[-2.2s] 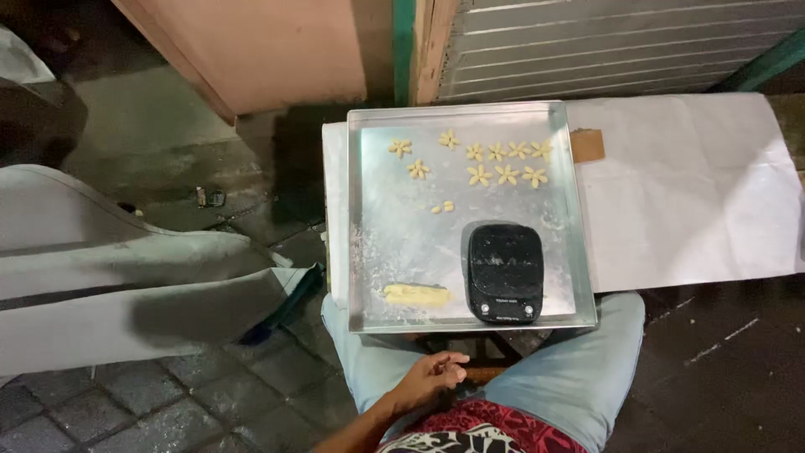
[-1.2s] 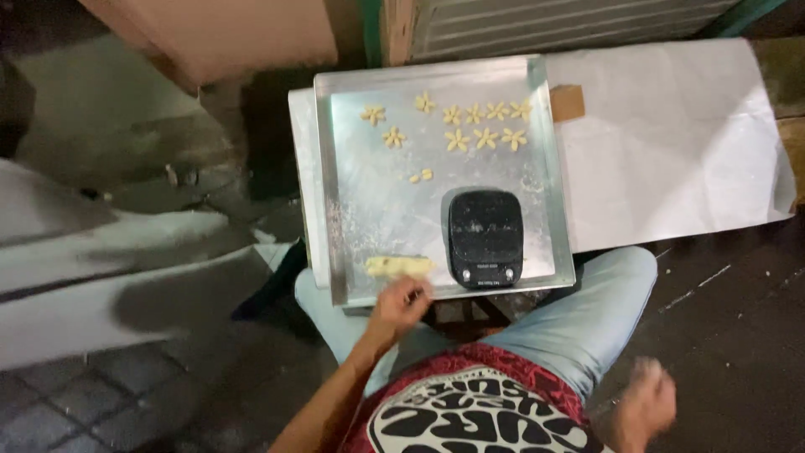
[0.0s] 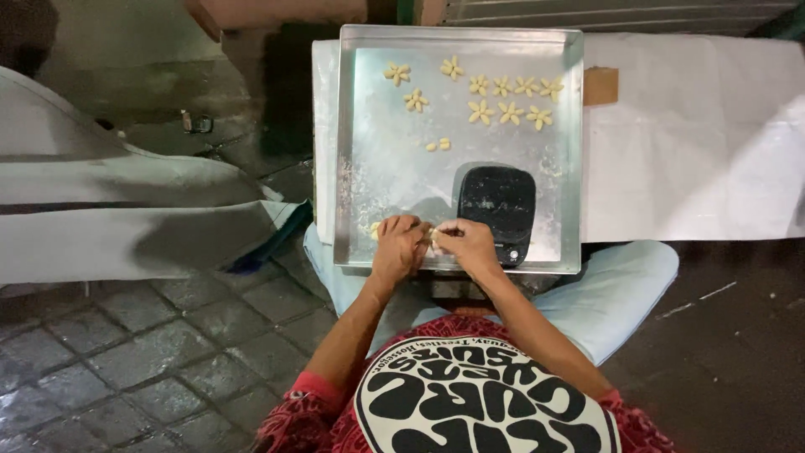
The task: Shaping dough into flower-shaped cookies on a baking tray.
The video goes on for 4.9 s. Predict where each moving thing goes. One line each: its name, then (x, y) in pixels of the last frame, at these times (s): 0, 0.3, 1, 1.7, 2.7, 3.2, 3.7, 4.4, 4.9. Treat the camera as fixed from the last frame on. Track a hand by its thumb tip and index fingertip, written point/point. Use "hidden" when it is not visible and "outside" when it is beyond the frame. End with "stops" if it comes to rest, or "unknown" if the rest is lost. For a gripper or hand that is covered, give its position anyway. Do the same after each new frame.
plump dough piece: (435, 235) (446, 235) hidden hidden (433, 226) (454, 230) hidden hidden hidden
left hand: (430, 243)/(431, 226) (453, 246)/(450, 226) (453, 259)/(463, 255) (425, 222)/(453, 192) (405, 202)/(448, 194) (462, 247)/(456, 214) (449, 241)/(454, 223) (459, 223)/(462, 226) (473, 244)/(480, 222)
right hand: (436, 240)/(439, 231) (451, 234)/(454, 228) (460, 224)/(452, 193) (477, 228)/(473, 160) (445, 229)/(447, 209) (460, 230)/(457, 228) (451, 228)/(443, 236) (486, 230)/(469, 178) (503, 207)/(502, 170)

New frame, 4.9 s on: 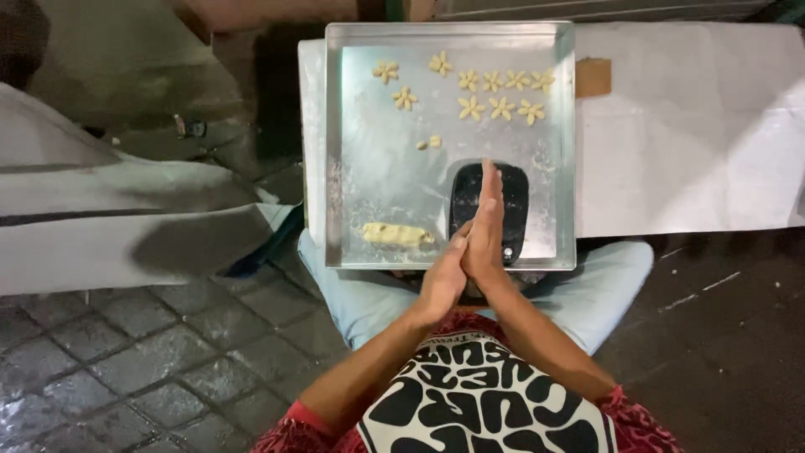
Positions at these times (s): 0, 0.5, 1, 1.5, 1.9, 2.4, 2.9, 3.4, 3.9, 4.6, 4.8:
small dough petal: (421, 145) (421, 145) hidden hidden hidden hidden hidden hidden hidden (410, 169) (411, 167)
small dough petal: (435, 145) (435, 145) (435, 145) (435, 145) (435, 145) (444, 147) (443, 155) (443, 164) stops
plump dough piece: hidden (451, 229) (452, 180) (452, 136) (453, 106) stops
left hand: (466, 237)/(473, 213) (455, 230)/(458, 214) (438, 157)/(433, 147) (446, 116)/(451, 105) (428, 145)/(432, 129) (435, 155)/(436, 146) (432, 151)/(435, 139) (430, 190)/(438, 178) (450, 196)/(432, 163) (414, 177)/(417, 162) (411, 180)/(404, 152)
right hand: (495, 198)/(494, 159) (542, 184)/(525, 156) (552, 188)/(587, 175) (553, 186)/(586, 170) stops

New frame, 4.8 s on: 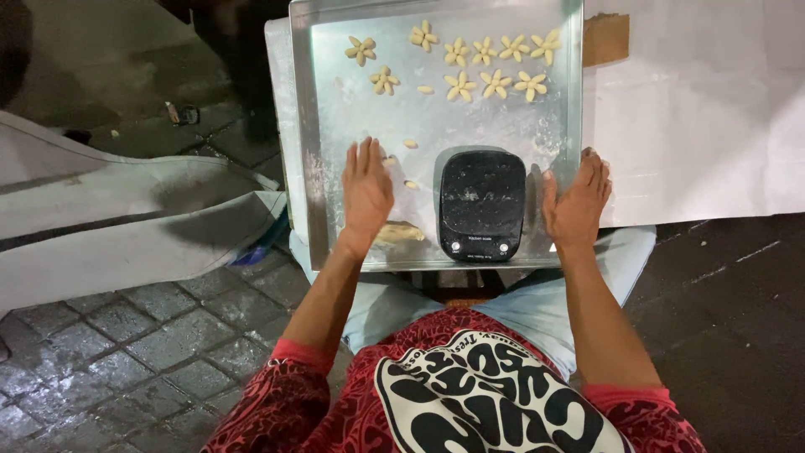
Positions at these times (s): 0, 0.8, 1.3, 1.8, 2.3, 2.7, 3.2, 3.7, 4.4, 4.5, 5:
small dough petal: (387, 160) hidden hidden hidden (369, 108) (359, 93) (347, 82) (344, 81) stops
left hand: (389, 175)/(379, 143) (397, 177)/(392, 140) (358, 118)/(355, 124) (338, 98)/(343, 86) (337, 102)/(348, 89) (355, 94)/(359, 93) (337, 87)/(342, 71) (345, 83)/(350, 78) (427, 160)/(411, 130) (431, 156)/(412, 125) (412, 152)/(411, 137)

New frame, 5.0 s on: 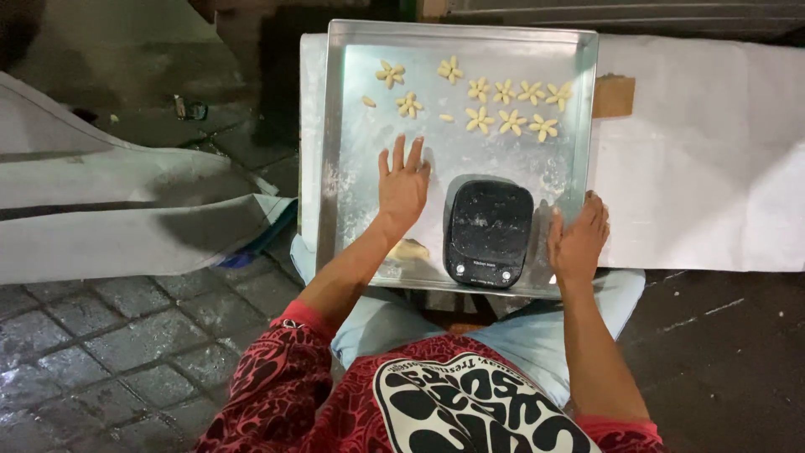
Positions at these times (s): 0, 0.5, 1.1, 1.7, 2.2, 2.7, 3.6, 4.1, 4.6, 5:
plump dough piece: (447, 117) (447, 117) (447, 117) (447, 117) (447, 117) (447, 117) (447, 117) (447, 117) (418, 167) (393, 210)
left hand: (425, 176)/(425, 163) (372, 117)/(371, 113) (370, 123)/(369, 110) (415, 185)/(413, 169) (430, 198)/(412, 166) (416, 175)/(414, 174) (382, 95)/(367, 90) (388, 89)/(373, 83) (443, 124)/(443, 117) (398, 210)/(391, 204)
right hand: (555, 209)/(589, 191) (556, 209)/(588, 191) (556, 209)/(591, 191) (556, 209)/(591, 191) (555, 207)/(589, 187) (554, 204)/(588, 186) (558, 208)/(593, 188) (557, 208)/(594, 188) (552, 207)/(591, 189) (507, 222)/(530, 206)

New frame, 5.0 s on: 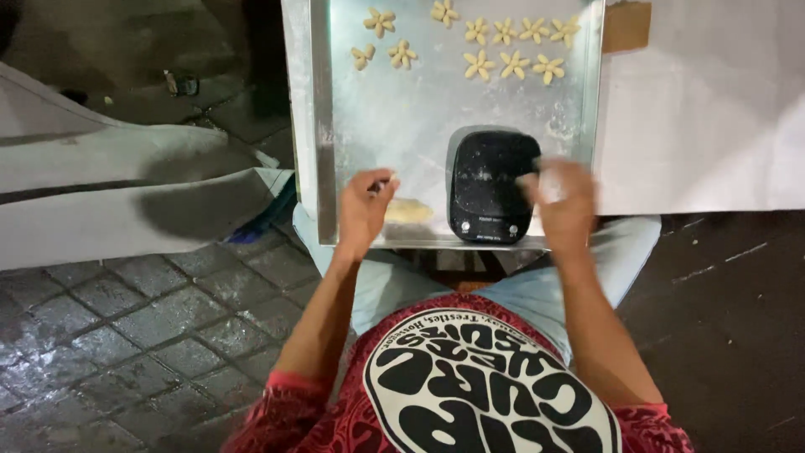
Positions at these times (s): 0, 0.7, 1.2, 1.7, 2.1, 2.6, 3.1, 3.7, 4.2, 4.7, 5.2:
plump dough piece: (394, 180) (406, 205) (414, 221) (415, 228) (416, 234) (414, 233) hidden hidden hidden (399, 221) (428, 195)
left hand: (399, 181)/(392, 176) (404, 224)/(402, 213) (414, 228)/(410, 218) (416, 241)/(420, 222) (407, 226)/(406, 225) (409, 237)/(405, 223) (425, 238)/(448, 234) (414, 206)/(449, 198) (433, 213)/(440, 185) (352, 174)/(418, 147) (425, 200)/(425, 187)
right hand: (512, 185)/(536, 166) (419, 224)/(425, 227) (423, 224)/(416, 222) (421, 226)/(420, 235) (421, 231)/(420, 223) (421, 243)/(420, 232) (433, 240)/(438, 186) (444, 260)/(453, 178) (452, 244)/(459, 158) (398, 235)/(398, 217) (430, 208)/(432, 196)

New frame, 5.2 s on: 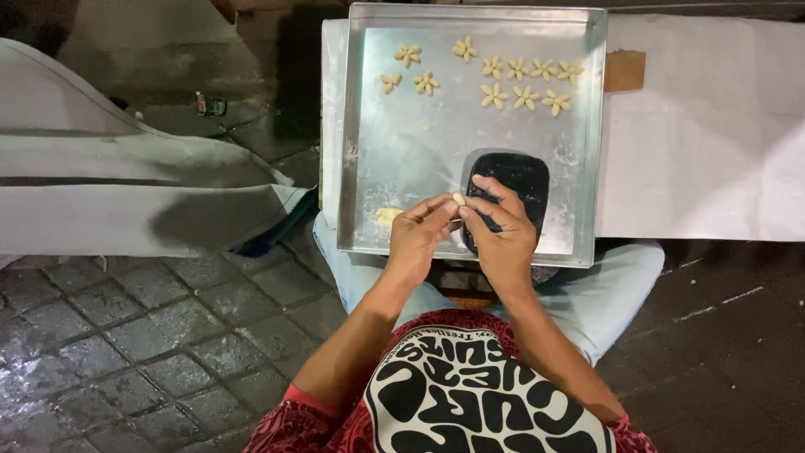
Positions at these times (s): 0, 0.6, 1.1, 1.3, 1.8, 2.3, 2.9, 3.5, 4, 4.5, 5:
plump dough piece: (459, 199) (398, 103) (400, 107) (402, 107) (402, 107) (402, 104) (459, 185) (479, 224) (511, 232) (529, 237) (525, 238)
left hand: (454, 205)/(454, 194) (404, 108)/(398, 107) (400, 108)/(397, 109) (393, 116)/(390, 109) (391, 104)/(389, 99) (398, 105)/(391, 101) (449, 190)/(450, 181) (426, 213)/(429, 203) (427, 209)/(423, 190) (389, 107)/(387, 88) (398, 103)/(395, 104)
right hand: (462, 210)/(465, 198) (550, 238)/(552, 236) (551, 238)/(552, 235) (552, 240)/(552, 236) (548, 241)/(548, 237) (547, 241)/(548, 238) (477, 222)/(489, 203) (484, 226)/(482, 216) (514, 232)/(507, 224) (528, 242)/(527, 238) (524, 242)/(522, 238)

